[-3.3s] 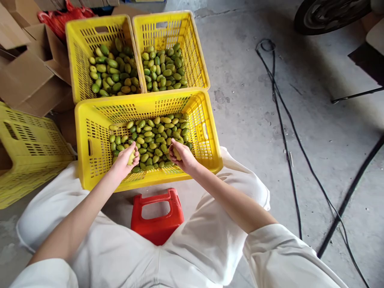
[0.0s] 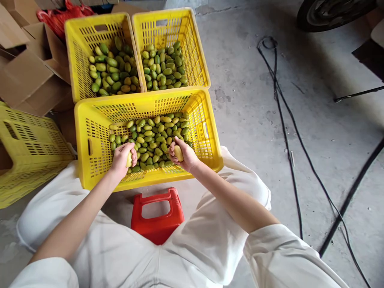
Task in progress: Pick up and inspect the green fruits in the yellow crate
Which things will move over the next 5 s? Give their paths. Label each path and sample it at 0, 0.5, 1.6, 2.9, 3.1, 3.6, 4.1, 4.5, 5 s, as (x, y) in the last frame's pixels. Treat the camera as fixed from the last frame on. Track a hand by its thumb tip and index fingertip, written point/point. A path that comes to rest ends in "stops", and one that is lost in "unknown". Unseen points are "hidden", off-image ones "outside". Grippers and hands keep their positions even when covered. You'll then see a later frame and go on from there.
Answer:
pale yellow mango: (128, 159) (134, 148) (124, 155) (125, 155) (132, 149) (131, 157) stops
orange-yellow mango: (178, 154) (173, 146) (179, 154) (179, 156) (173, 149) (175, 149) (177, 154) (179, 154) (179, 150)
left hand: (138, 142)/(132, 153) (134, 140)/(135, 139) (114, 131)/(126, 148) (117, 131)/(129, 149) (126, 135)/(133, 143) (139, 145)/(135, 146) (131, 134)/(134, 154) (122, 136)/(136, 151) (139, 146)/(133, 146)
right hand: (171, 134)/(173, 149) (172, 137)/(171, 137) (172, 134)/(174, 148) (177, 131)/(174, 150) (174, 136)/(172, 142) (164, 147)/(167, 144) (167, 142)/(172, 148) (175, 137)/(174, 147) (169, 140)/(174, 142)

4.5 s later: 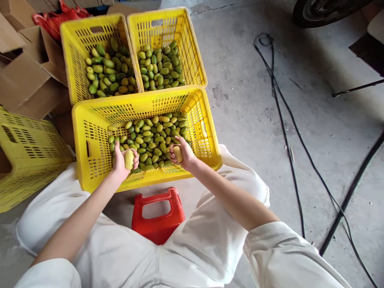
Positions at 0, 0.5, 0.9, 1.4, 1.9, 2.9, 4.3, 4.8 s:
pale yellow mango: (129, 159) (128, 157) (127, 158) (127, 158) (126, 157) (124, 158) (118, 156) (126, 149)
orange-yellow mango: (178, 154) (177, 150) (180, 154) (181, 154) (176, 149) (179, 151) (172, 147) (168, 142)
left hand: (120, 137)/(134, 152) (137, 147)/(132, 147) (136, 141)/(131, 153) (134, 141)/(130, 152) (135, 147)/(129, 147) (116, 132)/(125, 154) (120, 141)/(118, 148) (128, 141)/(126, 140)
right hand: (173, 136)/(173, 147) (167, 140)/(172, 142) (174, 134)/(180, 145) (172, 138)/(180, 144) (167, 141)/(170, 142) (169, 134)/(174, 145) (168, 139)/(172, 141) (167, 140)/(167, 133)

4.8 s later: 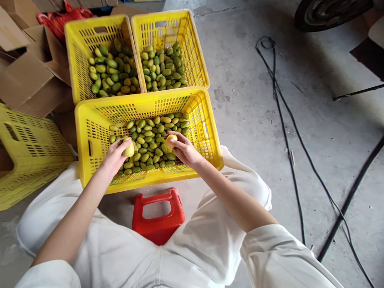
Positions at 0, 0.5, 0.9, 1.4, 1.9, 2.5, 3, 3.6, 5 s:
pale yellow mango: (128, 148) (125, 156) (133, 146) (128, 148) (130, 148) (125, 149) (123, 149) (115, 128) hidden
orange-yellow mango: (170, 142) (175, 151) (172, 145) (167, 146) (170, 146) (183, 140) (159, 70) stops
left hand: (130, 141)/(128, 140) (135, 150)/(129, 146) (129, 140)/(131, 138) (128, 138)/(131, 139) (133, 140)/(132, 140) (123, 148)/(123, 142) (120, 145)/(121, 142) (107, 121)/(111, 118) (129, 163)/(128, 155)
right hand: (170, 140)/(169, 133) (171, 138)/(170, 141) (167, 141)/(168, 140) (164, 144)/(163, 140) (164, 146)/(168, 141) (178, 130)/(181, 133) (177, 129)/(183, 121) (176, 158)/(179, 150) (189, 158)/(187, 158)

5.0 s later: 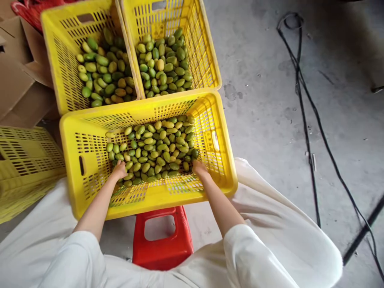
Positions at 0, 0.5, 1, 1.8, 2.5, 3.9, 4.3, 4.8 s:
yellow-green mango: hidden (123, 172) (138, 174) (123, 190) (123, 195) (113, 198) (124, 191) (113, 196)
green mango: hidden hidden hidden (168, 197) (175, 196) (178, 203) (172, 187) (183, 183)
left hand: (127, 174)/(126, 165) (128, 177)/(123, 167) (146, 180)/(137, 166) (136, 208)/(123, 173) (118, 193)/(127, 176) (127, 190)/(123, 185) (125, 188)/(121, 179) (116, 177)/(121, 181)
right hand: (193, 168)/(190, 167) (186, 165)/(189, 162) (190, 167)/(188, 165) (173, 222)/(159, 176) (167, 187)/(163, 176) (162, 186)/(163, 191) (163, 186)/(166, 170) (173, 163)/(169, 169)

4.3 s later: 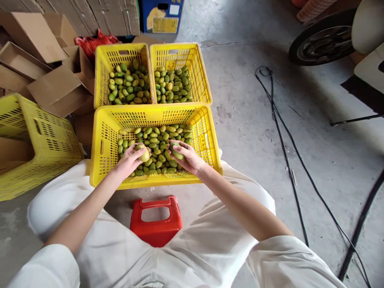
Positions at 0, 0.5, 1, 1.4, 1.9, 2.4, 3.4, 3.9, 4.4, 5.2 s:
yellow-green mango: (143, 154) (135, 157) (137, 150) (142, 152) (133, 157) (141, 147) (141, 154) (147, 155) (141, 154) (145, 153)
green mango: (177, 151) (183, 153) (180, 154) (181, 152) (182, 157) (174, 147) (179, 152) (169, 151) (176, 150) (168, 149)
left hand: (146, 150)/(141, 147) (140, 143)/(141, 148) (148, 151)/(142, 147) (142, 144)/(144, 144) (139, 147)/(137, 146) (144, 147)/(142, 140) (151, 158)/(147, 149) (146, 151)/(148, 147) (141, 146)/(144, 144) (147, 155)/(143, 148)
right hand: (172, 147)/(173, 142) (178, 139)/(175, 144) (170, 150)/(173, 148) (179, 137)/(178, 146) (173, 144)/(172, 148) (174, 148)/(174, 139) (172, 155)/(176, 146) (170, 149)/(168, 146) (177, 142)/(174, 143) (170, 149)/(167, 142)

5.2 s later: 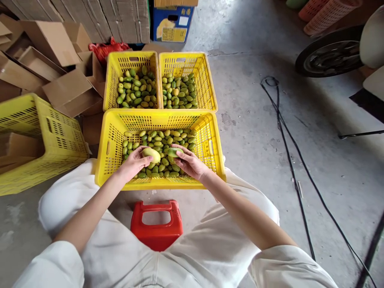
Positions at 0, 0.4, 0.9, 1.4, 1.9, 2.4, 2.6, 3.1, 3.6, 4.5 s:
yellow-green mango: (151, 155) (139, 155) (141, 147) (141, 144) (133, 153) (142, 150) (137, 151) (145, 147) (132, 145) (136, 146)
green mango: (174, 153) (188, 156) (180, 150) (191, 153) (192, 156) (189, 154) (189, 153) (180, 147) (189, 154) (185, 149)
left hand: (154, 158)/(149, 150) (145, 146)/(142, 147) (144, 147)/(142, 141) (144, 145)/(140, 140) (138, 142)/(136, 144) (146, 146)/(142, 143) (147, 149)/(142, 145) (146, 146)/(143, 141) (127, 133)/(133, 142) (140, 140)/(140, 140)
right hand: (176, 153)/(173, 146) (185, 145)/(186, 148) (182, 144)/(180, 141) (186, 142)/(187, 149) (189, 138)/(189, 154) (181, 151)/(185, 146) (182, 147)/(184, 149) (179, 148)/(182, 143) (186, 143)/(186, 150) (180, 150)/(183, 145)

